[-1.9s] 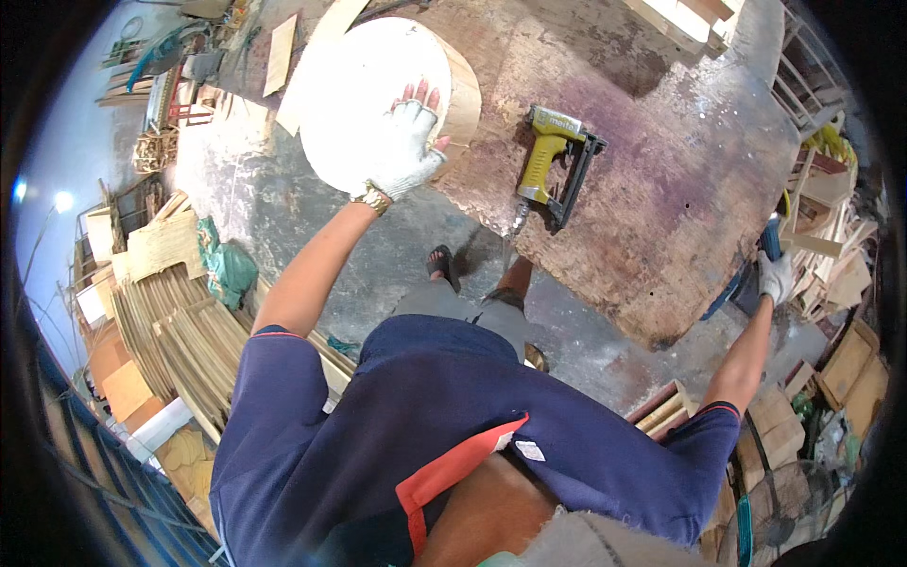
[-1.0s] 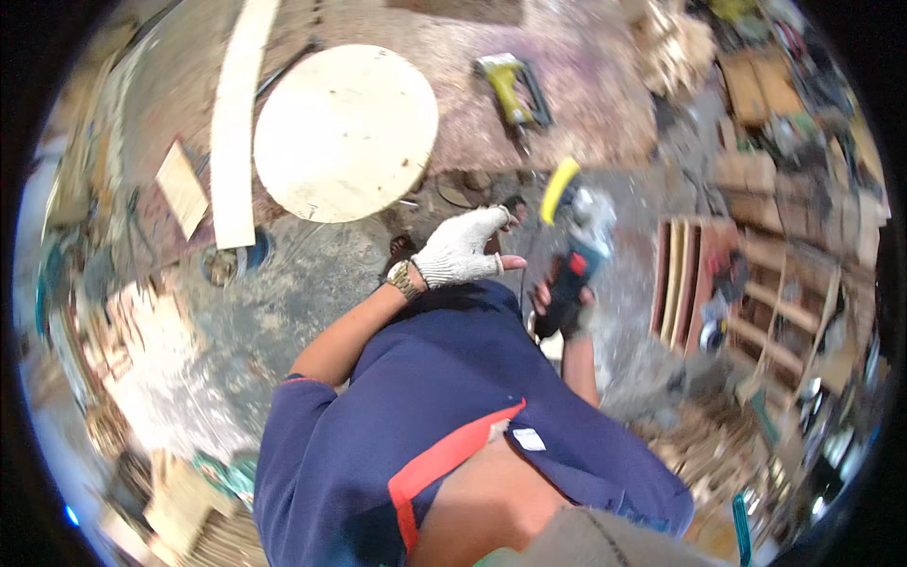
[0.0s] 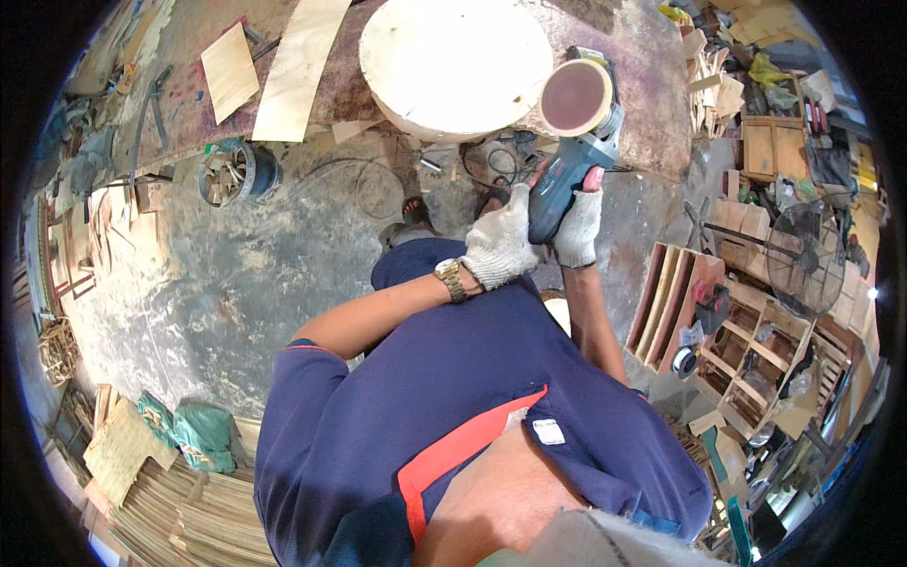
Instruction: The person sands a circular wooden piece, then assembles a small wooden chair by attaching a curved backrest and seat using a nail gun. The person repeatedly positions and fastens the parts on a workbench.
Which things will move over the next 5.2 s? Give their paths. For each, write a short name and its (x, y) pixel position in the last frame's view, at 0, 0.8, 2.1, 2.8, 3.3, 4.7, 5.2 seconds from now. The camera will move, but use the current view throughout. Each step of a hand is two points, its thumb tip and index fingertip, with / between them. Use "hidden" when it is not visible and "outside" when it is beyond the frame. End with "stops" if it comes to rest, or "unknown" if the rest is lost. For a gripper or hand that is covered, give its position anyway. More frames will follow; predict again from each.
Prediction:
blue angle grinder with yellow sanding disc: (574, 156) (435, 97) (556, 131) (565, 115) (548, 116) (540, 127) (552, 116)
left hand: (541, 249)/(518, 193) (472, 229)/(467, 204) (390, 69)/(347, 82) (383, 35)/(343, 27) (388, 27)/(349, 14) (398, 16)/outside (399, 17)/outside
right hand: (604, 170)/(553, 164) (421, 119)/(453, 82) (552, 168)/(578, 138) (565, 147)/(586, 115) (550, 146)/(570, 113) (551, 159)/(562, 121) (563, 154)/(574, 111)

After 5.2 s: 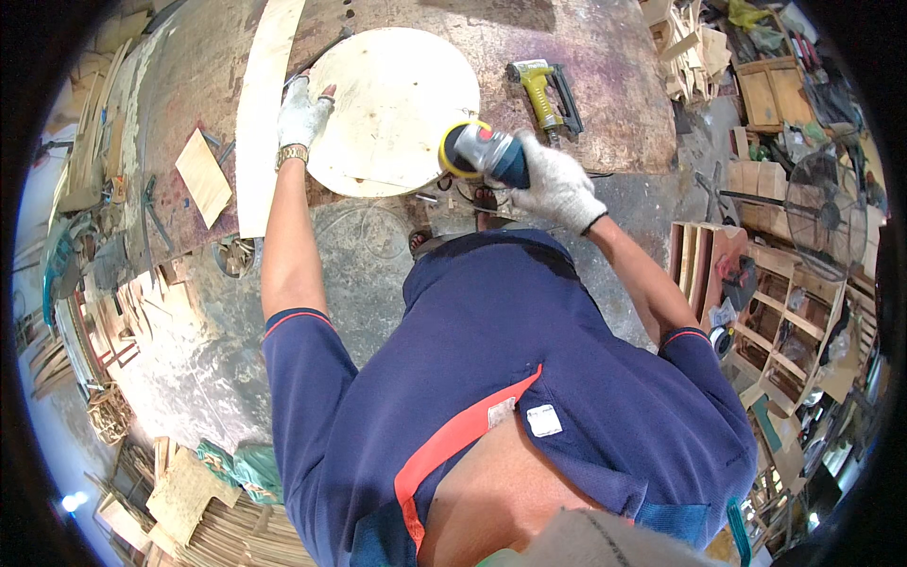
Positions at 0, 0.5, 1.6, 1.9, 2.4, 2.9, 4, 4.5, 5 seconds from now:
blue angle grinder with yellow sanding disc: (496, 156) (502, 146) (490, 195) (542, 128) (513, 160) (496, 184) (578, 155) (455, 210) (515, 138)
round wooden drum with veneered side: (393, 112) (392, 112) (408, 119) (406, 116) (397, 115) (406, 94) (405, 102) (388, 108) hidden
left hand: (332, 87)/(303, 72) (332, 86)/(303, 71) (377, 63)/(364, 45) (375, 65)/(356, 37) (341, 152)/(306, 170) (346, 88)/(314, 76) (444, 180)/(439, 120) (356, 107)/(323, 86) unknown
right hand: (515, 194)/(520, 142) (520, 184)/(527, 135) (506, 228)/(511, 183) (552, 163)/(570, 123) (531, 191)/(535, 152) (516, 217)/(517, 172) (570, 189)/(599, 157) (474, 240)/(476, 191) (530, 173)/(541, 126)

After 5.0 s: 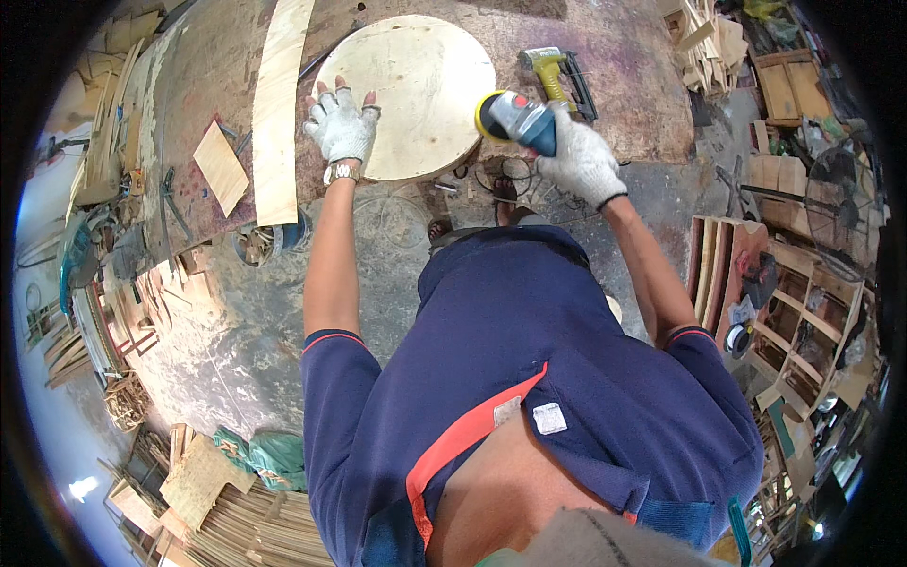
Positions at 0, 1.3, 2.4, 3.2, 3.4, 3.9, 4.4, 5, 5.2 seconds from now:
blue angle grinder with yellow sanding disc: (527, 125) (614, 148) (628, 192) (496, 168) (535, 115) (455, 124) (359, 128) (373, 26) (386, 16)
right hand: (543, 159)/(554, 113) (598, 171)/(624, 142) (605, 211)/(635, 185) (516, 199)/(522, 150) (547, 155)/(566, 109) (487, 155)/(487, 101) (392, 135)/(380, 105) (384, 43)/(389, 24) (391, 37)/(398, 17)

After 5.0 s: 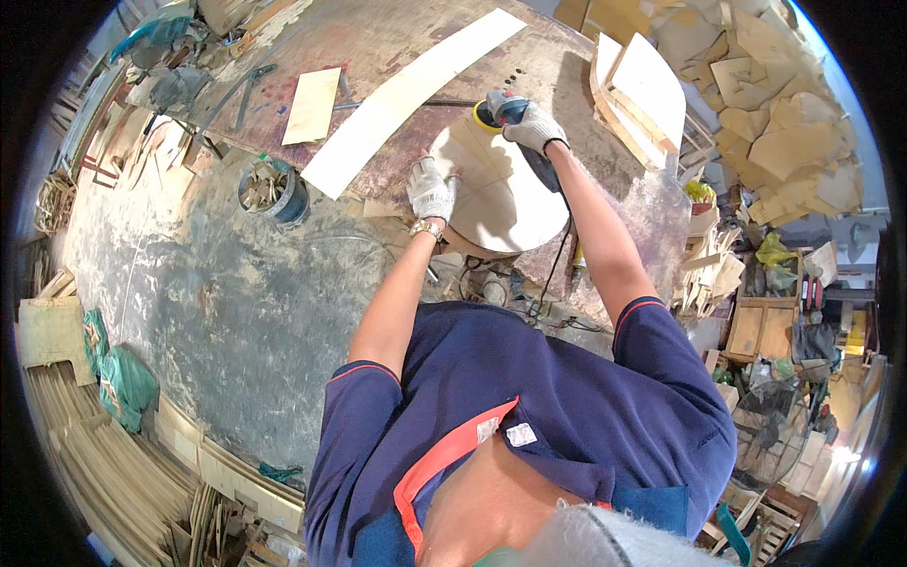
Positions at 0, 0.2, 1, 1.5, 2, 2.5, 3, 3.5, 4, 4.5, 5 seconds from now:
blue angle grinder with yellow sanding disc: (512, 115) (526, 116) (558, 138) (623, 251) (636, 298) (640, 279) (654, 264) (651, 278) stops
round wooden drum with veneered side: (499, 181) (496, 184) (497, 183) (496, 183) (492, 183) (490, 188) (509, 215) (530, 174) (564, 137) stops
left hand: (459, 173)/(421, 150) (460, 174)/(424, 154) (453, 173)/(410, 153) (444, 173)/(405, 153) (430, 171)/(391, 152) (428, 181)/(391, 166) (423, 243)/(428, 243) (487, 192)/(507, 207) (496, 244)/(507, 262) (456, 354)/(455, 354) (402, 392)/(406, 360)
right hand: (506, 132)/(517, 121) (515, 131)/(527, 122) (543, 153)/(569, 142) (617, 238)/(619, 234) (642, 308)/(626, 288) (612, 293)/(612, 299) (606, 279)/(630, 285) (549, 309)/(575, 306) (471, 419)/(489, 430) (413, 461)/(404, 465) (445, 443)/(436, 434)

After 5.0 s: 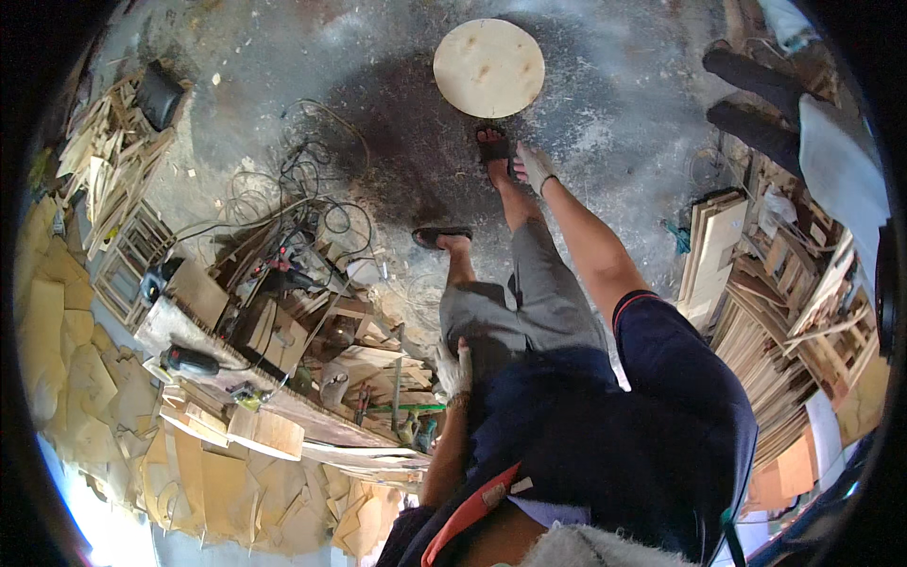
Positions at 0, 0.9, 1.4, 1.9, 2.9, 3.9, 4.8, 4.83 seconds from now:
round wooden frame with open slatted side: (489, 68) (511, 61) (634, 303) (567, 397) (524, 432) (329, 472) (325, 451) (325, 451)
left hand: (466, 340)/(442, 337) (484, 334)/(460, 331) (444, 264)/(423, 245) (493, 300)/(472, 290) (476, 378)/(464, 374) (323, 458)/(318, 465) (316, 465)/(305, 472) (315, 466)/(304, 474)
right hand: (515, 141)/(514, 152) (524, 64)/(533, 67) (601, 229)/(610, 238) (556, 360)/(567, 353) (573, 381)/(578, 366) (455, 406)/(453, 391) (472, 396)/(471, 381) (472, 396)/(471, 380)

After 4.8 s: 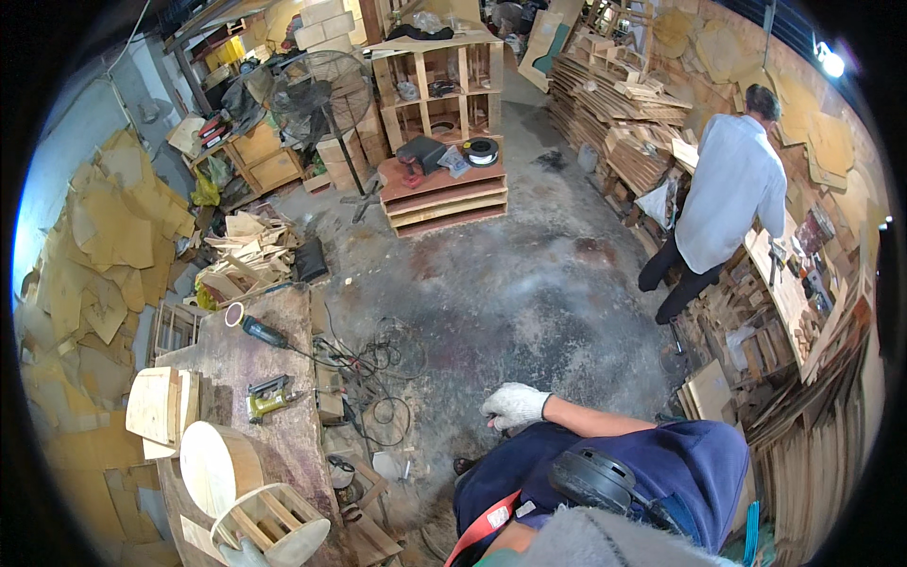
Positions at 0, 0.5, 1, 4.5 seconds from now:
left hand: (239, 540)/(216, 540) (228, 526)/(211, 532) (420, 555)/(443, 526) unknown
right hand: (491, 426)/(490, 415) (490, 412)/(489, 400) (675, 442)/(587, 481) (433, 352)/(192, 346)

